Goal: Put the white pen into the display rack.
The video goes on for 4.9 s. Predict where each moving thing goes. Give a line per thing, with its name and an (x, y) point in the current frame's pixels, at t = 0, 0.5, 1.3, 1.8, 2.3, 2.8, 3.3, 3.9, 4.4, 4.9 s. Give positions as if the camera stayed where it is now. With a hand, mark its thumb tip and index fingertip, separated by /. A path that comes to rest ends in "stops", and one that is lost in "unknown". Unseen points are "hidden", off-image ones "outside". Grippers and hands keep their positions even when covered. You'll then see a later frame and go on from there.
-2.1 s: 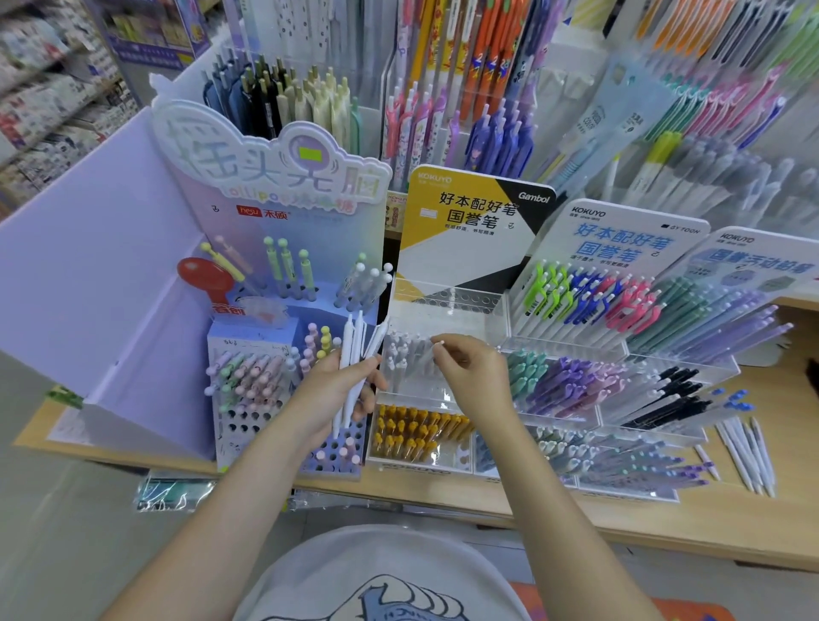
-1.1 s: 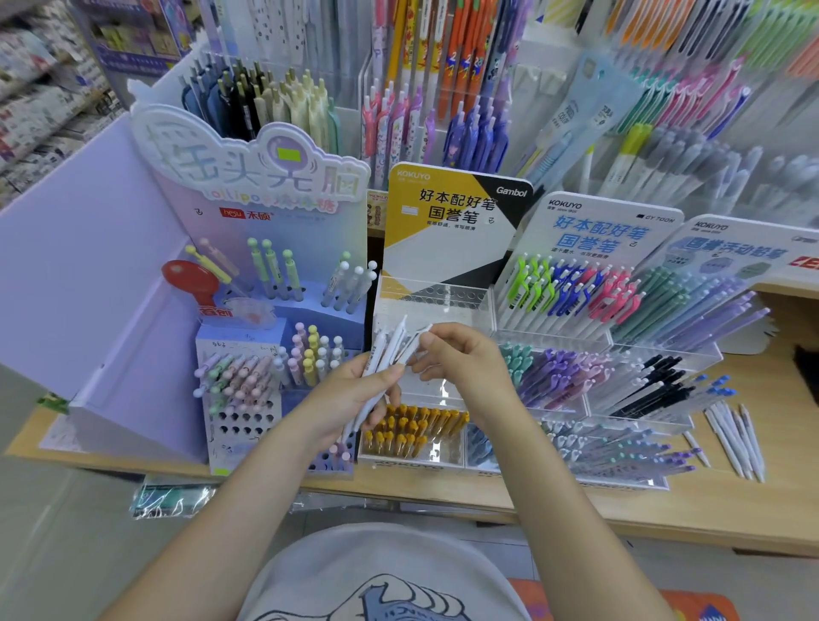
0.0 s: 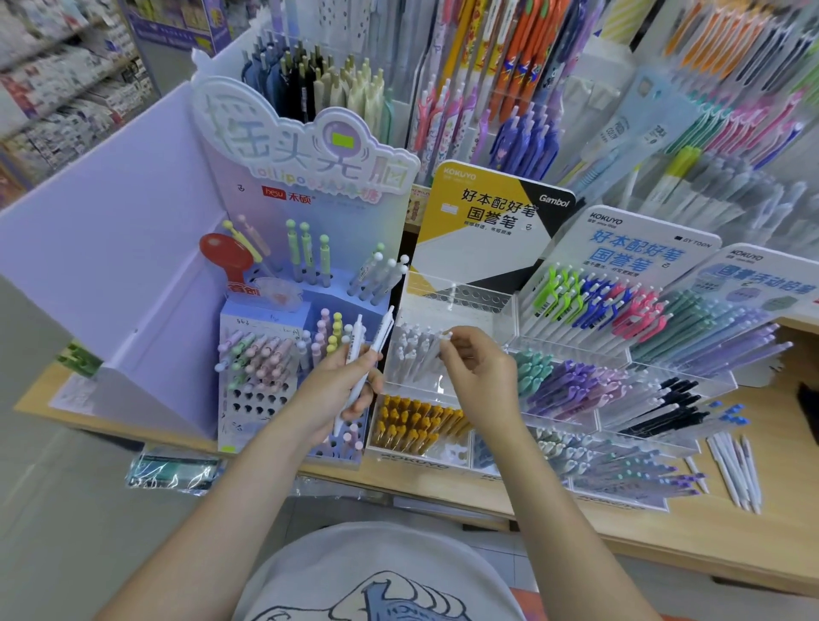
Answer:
small bunch of white pens: (358, 369) (359, 372) (398, 371) (374, 370) (377, 368) (419, 368) (462, 361) hidden hidden hidden
white pen: hidden hidden (438, 361) (453, 345) hidden hidden hidden hidden hidden hidden
left hand: (375, 351)/(381, 356) (377, 354)/(382, 358) (434, 362)/(436, 364) (386, 335)/(398, 356) (386, 344)/(392, 354) (428, 347)/(435, 360) (423, 376)/(413, 315) (413, 369)/(411, 308) (422, 356)/(411, 305) (782, 454)/(760, 421)
right hand: (444, 344)/(446, 334) (426, 360)/(427, 353) (465, 344)/(457, 347) (472, 336)/(467, 333) (437, 350)/(440, 356) (454, 338)/(450, 343) (484, 349)/(483, 348) (437, 361)/(439, 364) (455, 360)/(459, 349) (806, 468)/outside

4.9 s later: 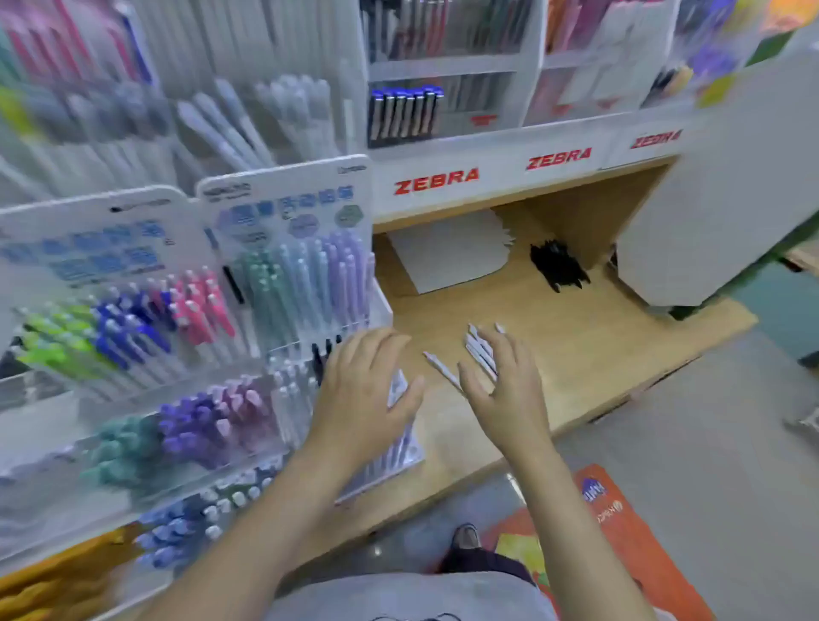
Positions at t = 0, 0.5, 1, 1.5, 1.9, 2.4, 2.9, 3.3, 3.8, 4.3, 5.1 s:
bunch of white pens: (481, 353) (481, 353) (492, 355) (493, 352) (496, 356) (459, 396) outside outside outside outside outside
white pen: hidden hidden hidden hidden (513, 328) (484, 377) outside outside outside outside hidden
left hand: (416, 373)/(403, 344) (485, 364)/(451, 359) (489, 357)/(492, 353) (498, 343)/(489, 347) (510, 338)/(507, 346) (485, 372)/(479, 374) outside outside outside outside outside
right hand: (466, 361)/(479, 336) (526, 354)/(530, 349) (500, 353)/(494, 354) (500, 349)/(493, 348) (518, 344)/(507, 344) (494, 418)/(490, 406) outside outside (1, 486)/outside outside outside

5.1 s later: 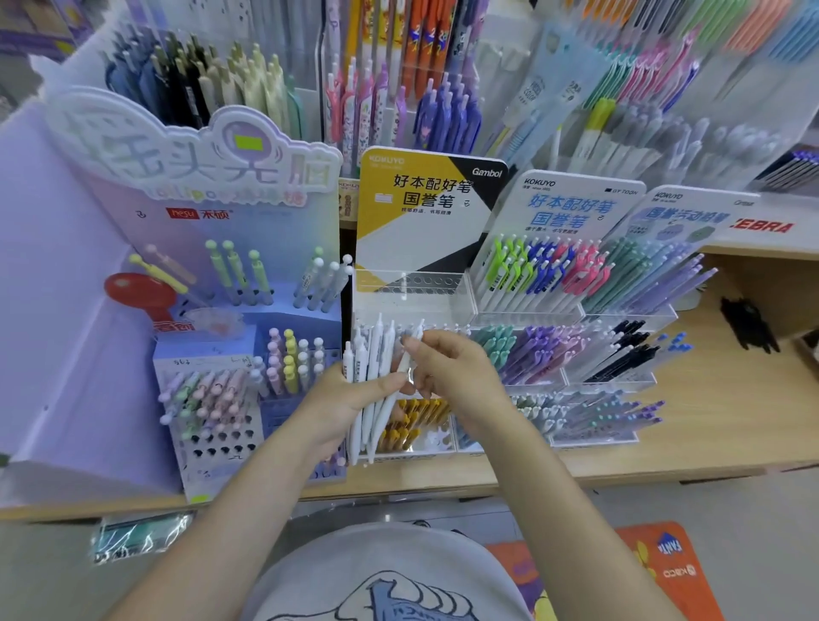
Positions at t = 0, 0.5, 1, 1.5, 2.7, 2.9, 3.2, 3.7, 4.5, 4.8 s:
bunch of white pens: (370, 389) (350, 394) (350, 390) (350, 387) (368, 385) (369, 383) (365, 382) (365, 383) (363, 386) (370, 386)
white pen: (398, 382) (437, 344) (430, 354) hidden hidden hidden hidden hidden hidden hidden
white pen: hidden hidden hidden hidden (455, 341) (443, 339) (433, 338) (433, 341) hidden hidden
left hand: (401, 377)/(401, 372) (379, 360)/(383, 373) (375, 376)/(381, 365) (376, 364)/(384, 369) (401, 363)/(398, 364) (396, 356)/(401, 363) (392, 353)/(393, 362) (395, 357)/(394, 367) (392, 358)/(390, 367) (403, 365)/(400, 374)
right hand: (406, 342)/(407, 358) (465, 327)/(453, 320) (439, 354)/(434, 359) (417, 364)/(420, 367) (472, 332)/(469, 323) (452, 336)/(449, 326) (442, 331)/(437, 320) (441, 336)/(436, 325) (426, 345)/(428, 346) (438, 336)/(427, 343)

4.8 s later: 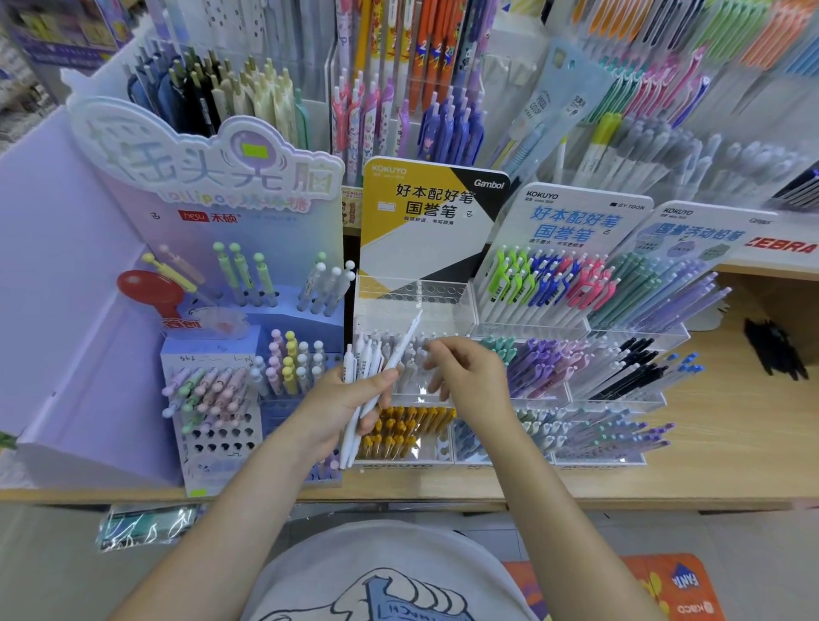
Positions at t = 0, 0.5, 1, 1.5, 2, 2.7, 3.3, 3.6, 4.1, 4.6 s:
bunch of white pens: (365, 391) (364, 401) (368, 393) (360, 394) (375, 395) (376, 391) (373, 392) (377, 394) (384, 407) (373, 400)
white pen: (393, 361) (471, 350) (442, 359) hidden hidden hidden hidden hidden hidden hidden
white pen: hidden hidden hidden hidden (391, 390) (469, 347) (437, 362) hidden hidden hidden
white pen: hidden hidden hidden hidden hidden hidden hidden (396, 366) (425, 381) (459, 363)
left hand: (397, 371)/(396, 381) (403, 363)/(393, 390) (396, 377)/(405, 371) (393, 370)/(395, 376) (405, 381)/(412, 376) (405, 370)/(416, 378) (401, 368)/(416, 375) (404, 371)/(423, 373) (429, 384)/(426, 386) (400, 380)/(410, 382)
right hand: (435, 344)/(424, 351) (493, 329)/(480, 327) (443, 358)/(448, 374) (422, 370)/(432, 367) (423, 358)/(419, 366) (493, 338)/(492, 335) (438, 359)/(440, 357) (449, 353)/(442, 351) (447, 359)/(441, 364) (476, 363)/(468, 356)

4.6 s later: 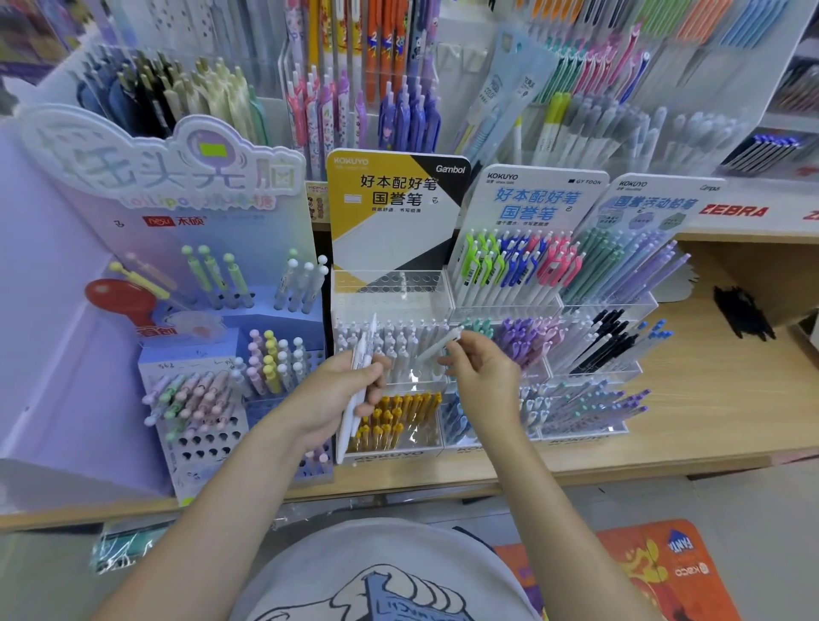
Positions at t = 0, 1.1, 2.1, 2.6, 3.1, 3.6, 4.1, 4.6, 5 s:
bunch of white pens: (354, 389) (359, 378) (375, 383) (369, 377) (366, 372) (404, 353) (463, 335) (438, 347) (439, 346)
white pen: hidden (379, 342) (464, 335) (433, 342) (420, 341) hidden hidden hidden hidden
left hand: (380, 368)/(390, 369) (375, 356)/(391, 368) (391, 351)/(405, 365) (382, 348)/(400, 355) (377, 343)/(396, 348) (409, 349)/(415, 348) (415, 348)/(401, 298) (408, 360)/(393, 305) (406, 359)/(393, 303)
right hand: (453, 345)/(445, 339) (432, 352)/(430, 344) (486, 321)/(478, 320) (436, 339)/(438, 348) (424, 333)/(422, 332) (423, 332)/(424, 332) (485, 329)/(484, 326) (450, 346)/(449, 341) (453, 344)/(452, 340)

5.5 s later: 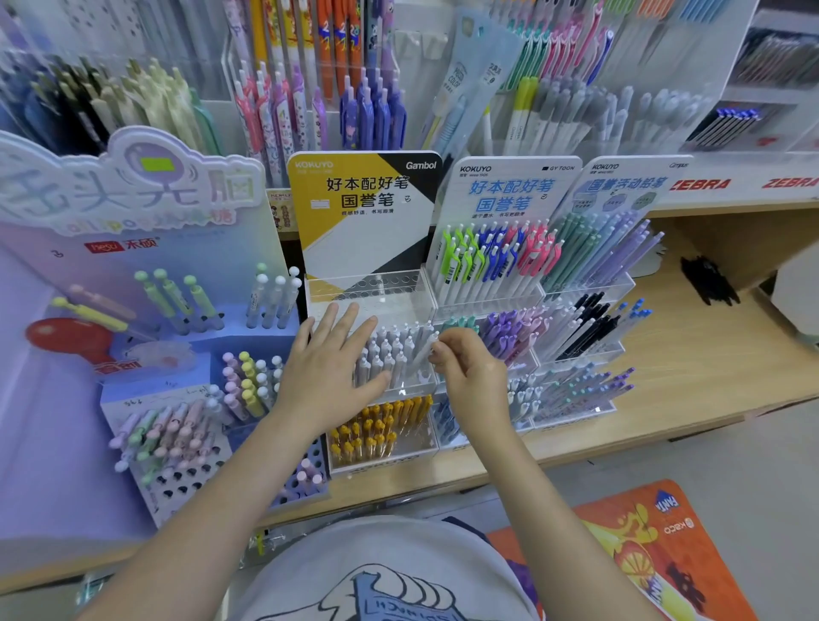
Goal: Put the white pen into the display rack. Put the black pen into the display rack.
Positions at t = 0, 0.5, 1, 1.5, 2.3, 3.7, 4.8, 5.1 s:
bunch of black pens: (709, 279) (709, 279) (709, 279) (709, 279) (709, 279) (705, 303) (703, 327) (708, 330)
left hand: (387, 366)/(373, 310) (381, 365)/(369, 310) (392, 351)/(375, 308) (700, 378)/(673, 356) (714, 329)/(694, 307) (705, 315)/(690, 297) (706, 323)/(693, 319) (716, 323)/(692, 322)
right hand: (440, 346)/(438, 343) (415, 361)/(415, 359) (449, 355)/(443, 349) (722, 392)/(715, 374) (759, 335)/(765, 320) (720, 318)/(712, 300) (713, 319)/(709, 320) (715, 322)/(713, 325)

